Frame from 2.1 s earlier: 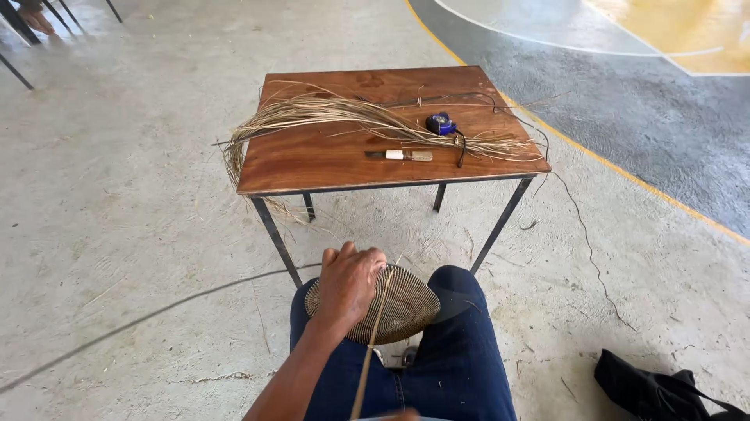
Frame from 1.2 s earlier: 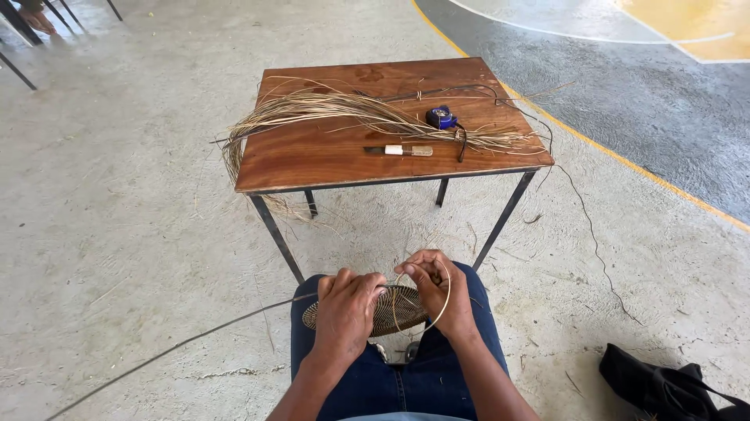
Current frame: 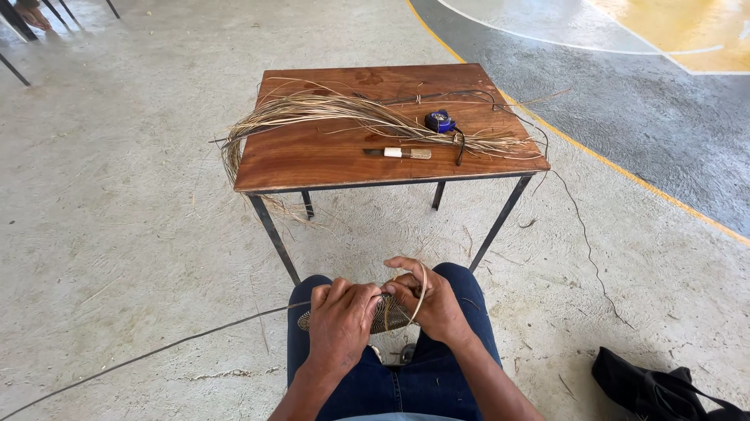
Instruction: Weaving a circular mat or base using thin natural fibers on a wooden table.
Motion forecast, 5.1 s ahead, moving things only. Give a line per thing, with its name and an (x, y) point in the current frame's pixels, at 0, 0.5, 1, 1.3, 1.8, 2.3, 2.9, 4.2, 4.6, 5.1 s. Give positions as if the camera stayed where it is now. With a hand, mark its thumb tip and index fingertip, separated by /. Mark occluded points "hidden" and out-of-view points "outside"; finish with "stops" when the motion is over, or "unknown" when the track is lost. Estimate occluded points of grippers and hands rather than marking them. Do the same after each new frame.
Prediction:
oval woven fiber mat: (366, 312) (369, 304) (365, 310) (367, 308) (370, 303) (369, 301) (369, 298) (372, 329) (372, 333) (376, 327)
thin pale weaving strand: (423, 287) (409, 255) (410, 262) (393, 260) (372, 282) (366, 300) (376, 320) (381, 367) (386, 370) (390, 362)
long dark core strand: (164, 346) (152, 314) (147, 296) (150, 313) (158, 336) (160, 343) (172, 348) (246, 400) (216, 411) (200, 397)
left hand: (382, 300)/(378, 293) (380, 286)/(382, 277) (379, 289)/(384, 274) (372, 290)/(388, 275) (364, 293)/(377, 273) (359, 292)/(372, 270) (355, 286)/(367, 269) (372, 348)/(376, 328) (356, 365)/(352, 350) (364, 348)/(360, 336)
right hand: (391, 289)/(388, 265) (392, 340)/(393, 331) (405, 272)/(402, 272) (391, 266)/(390, 262) (371, 340)/(366, 330) (360, 335)/(345, 325) (353, 332)/(345, 320) (413, 329)/(408, 317) (414, 338)/(409, 330) (413, 334)/(410, 326)

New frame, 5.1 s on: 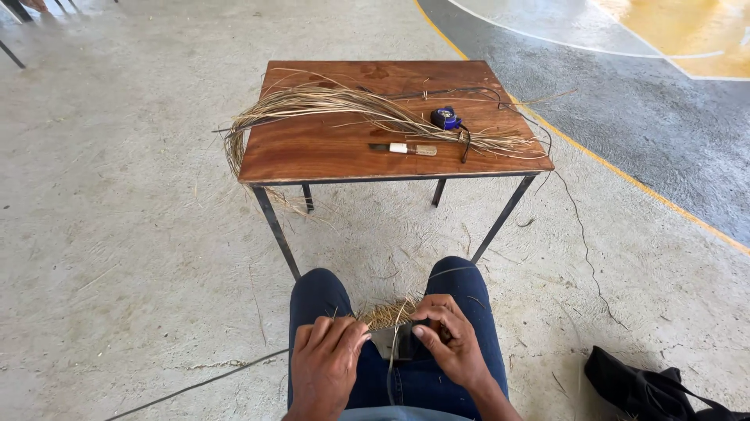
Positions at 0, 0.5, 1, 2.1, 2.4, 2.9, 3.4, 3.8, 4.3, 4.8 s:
oval woven fiber mat: (380, 318) (365, 316) (371, 311) (374, 302) (376, 298) (378, 300) (373, 301) (372, 298) (375, 299) (379, 300)
thin pale weaving strand: (393, 353) (381, 362) (385, 353) (426, 244) (448, 218) (436, 221) (405, 244) (396, 254) (406, 236) (413, 233)
long dark core strand: (205, 382) (202, 391) (170, 371) (153, 287) (182, 287) (185, 298) (166, 304) (169, 303) (166, 303) (170, 326)
left hand: (368, 339)/(364, 327) (366, 337)/(350, 338) (376, 328)/(351, 327) (375, 284)/(379, 276) (375, 276)/(384, 269) (374, 277)/(386, 268) (369, 278)/(396, 263) (376, 272)/(390, 247) (378, 268)/(383, 263) (378, 279)/(383, 268)
right hand: (416, 326)/(414, 319) (389, 324)/(397, 318) (402, 321)/(401, 313) (402, 269)/(401, 270) (402, 258)/(403, 258) (398, 258)/(399, 261) (406, 271)/(408, 267) (392, 286)/(395, 280) (385, 310)/(379, 306) (399, 272)/(391, 257)

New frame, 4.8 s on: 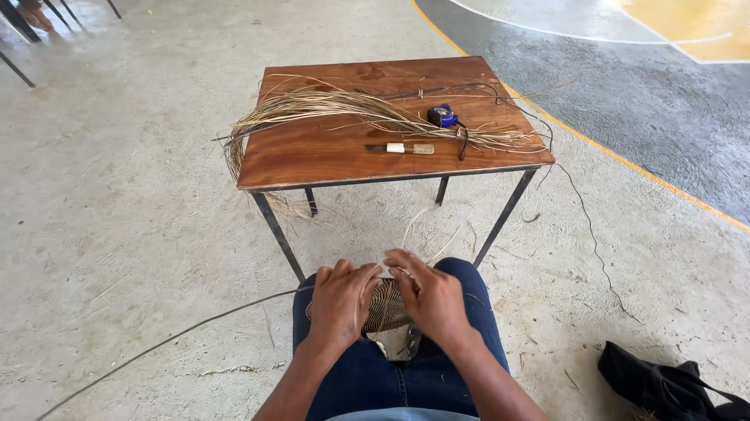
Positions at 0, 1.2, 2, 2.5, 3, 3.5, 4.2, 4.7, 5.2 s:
thin pale weaving strand: (408, 236) (428, 285) (431, 277) (415, 254) (417, 241) (420, 246) (415, 247) (395, 247) (394, 242)
long dark core strand: (170, 339) (186, 323) (180, 331) (167, 320) (196, 300) (180, 312) (195, 281) (194, 283) (189, 279)
left hand: (376, 283)/(380, 272) (381, 291)/(380, 281) (382, 293)/(380, 286) (382, 287)/(383, 275) (379, 287)/(379, 280) (381, 294)/(380, 289) (378, 288)/(393, 276) (376, 284)/(394, 268) (375, 279)/(392, 263)
right hand: (396, 276)/(388, 261) (398, 270)/(395, 270) (397, 274)/(394, 278) (442, 264)/(433, 251) (403, 290)/(402, 278) (396, 300)/(396, 290) (399, 267)/(395, 265) (386, 296)/(387, 282) (371, 302)/(367, 295)

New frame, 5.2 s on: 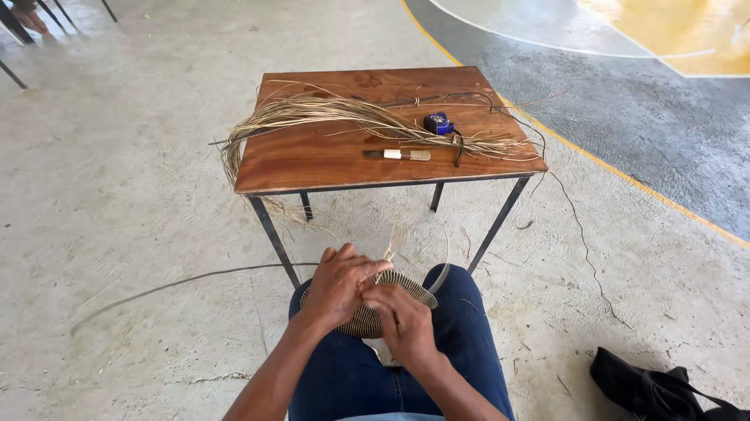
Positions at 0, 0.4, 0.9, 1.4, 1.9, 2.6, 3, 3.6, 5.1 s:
thin pale weaving strand: (394, 246) (377, 287) (352, 338) (408, 233) (418, 223) (431, 250) (411, 239) (376, 278) (432, 295)
long dark core strand: (187, 280) (183, 288) (169, 287) (147, 314) (207, 269) (154, 303) (157, 276) (159, 297) (185, 341)
left hand: (373, 282)/(390, 267) (374, 278)/(391, 267) (373, 280)/(385, 267) (370, 274)/(375, 270) (375, 277)/(391, 265) (376, 279)/(391, 262) (380, 276)/(395, 261) (371, 273)/(389, 259) (374, 298)/(383, 276)
right hand: (370, 305)/(366, 297) (358, 368)/(348, 337) (330, 419)/(321, 420) (380, 297)/(386, 280) (394, 254)/(393, 255) (388, 283)/(392, 273) (391, 287)/(391, 280) (363, 332)/(358, 326) (401, 276)/(397, 269)

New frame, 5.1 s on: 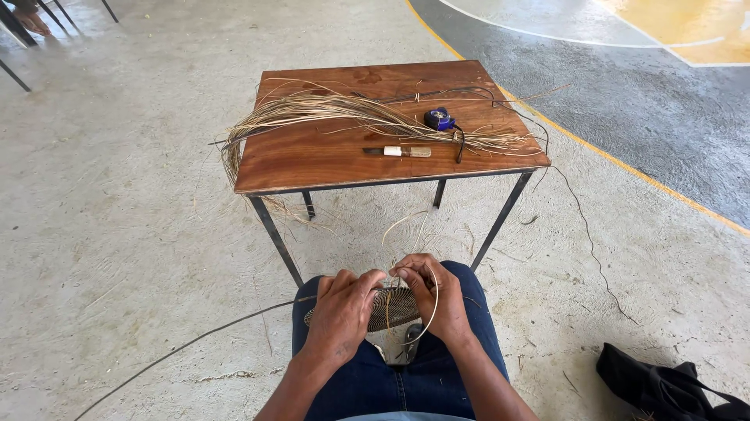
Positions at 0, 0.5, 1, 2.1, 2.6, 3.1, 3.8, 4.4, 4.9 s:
thin pale weaving strand: (435, 292) (429, 292) (410, 269) (396, 249) (385, 261) (390, 274) (354, 334) (398, 245) (433, 227)
long dark core strand: (187, 343) (175, 343) (163, 340) (177, 276) (177, 287) (181, 284) (177, 275) (161, 298) (158, 303)
left hand: (376, 297)/(384, 274) (378, 297)/(384, 276) (378, 293)/(381, 277) (374, 285)/(391, 272) (372, 276)/(387, 264) (373, 278)/(388, 263) (371, 274)/(389, 261) (374, 276)/(377, 269) (374, 283)/(378, 277)
right hand: (403, 274)/(399, 267) (394, 278)/(391, 272) (412, 271)/(410, 255) (389, 258)/(394, 261) (378, 309)/(374, 301) (360, 331)/(350, 321) (359, 351)/(342, 350) (382, 294)/(385, 282) (393, 267)/(394, 267)

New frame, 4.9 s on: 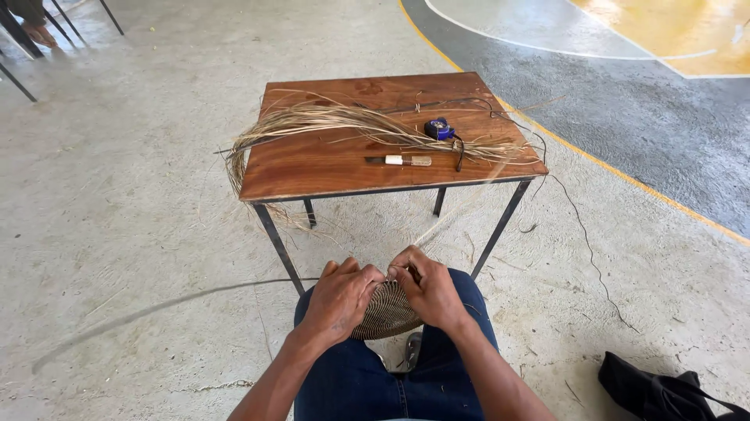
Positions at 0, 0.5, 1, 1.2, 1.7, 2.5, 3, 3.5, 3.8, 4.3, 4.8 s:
thin pale weaving strand: (434, 230) (404, 251) (363, 341) (388, 289) (424, 294) (416, 302) (409, 298) (419, 325) (422, 325) (422, 296) (420, 269)
long dark core strand: (164, 304) (166, 296) (172, 312) (165, 299) (173, 338) (183, 359) (182, 367) (182, 369) (167, 373) (188, 346) (209, 298)
left hand: (376, 286)/(380, 279) (378, 281)/(395, 270) (373, 276)/(389, 267) (379, 287)/(392, 277) (374, 308)/(385, 278) (372, 313)/(375, 278) (376, 318)/(374, 305) (376, 329)/(371, 316) (379, 332)/(360, 330) (381, 306)/(378, 297) (387, 292)/(390, 282)
right hand: (394, 270)/(395, 269) (400, 281)/(404, 273) (372, 355)/(372, 356) (390, 293)/(386, 283) (397, 282)/(396, 277) (389, 293)/(386, 296) (455, 298)/(453, 280) (394, 325)/(396, 312) (394, 325)/(401, 312) (412, 305)/(410, 298) (410, 305)/(413, 293)

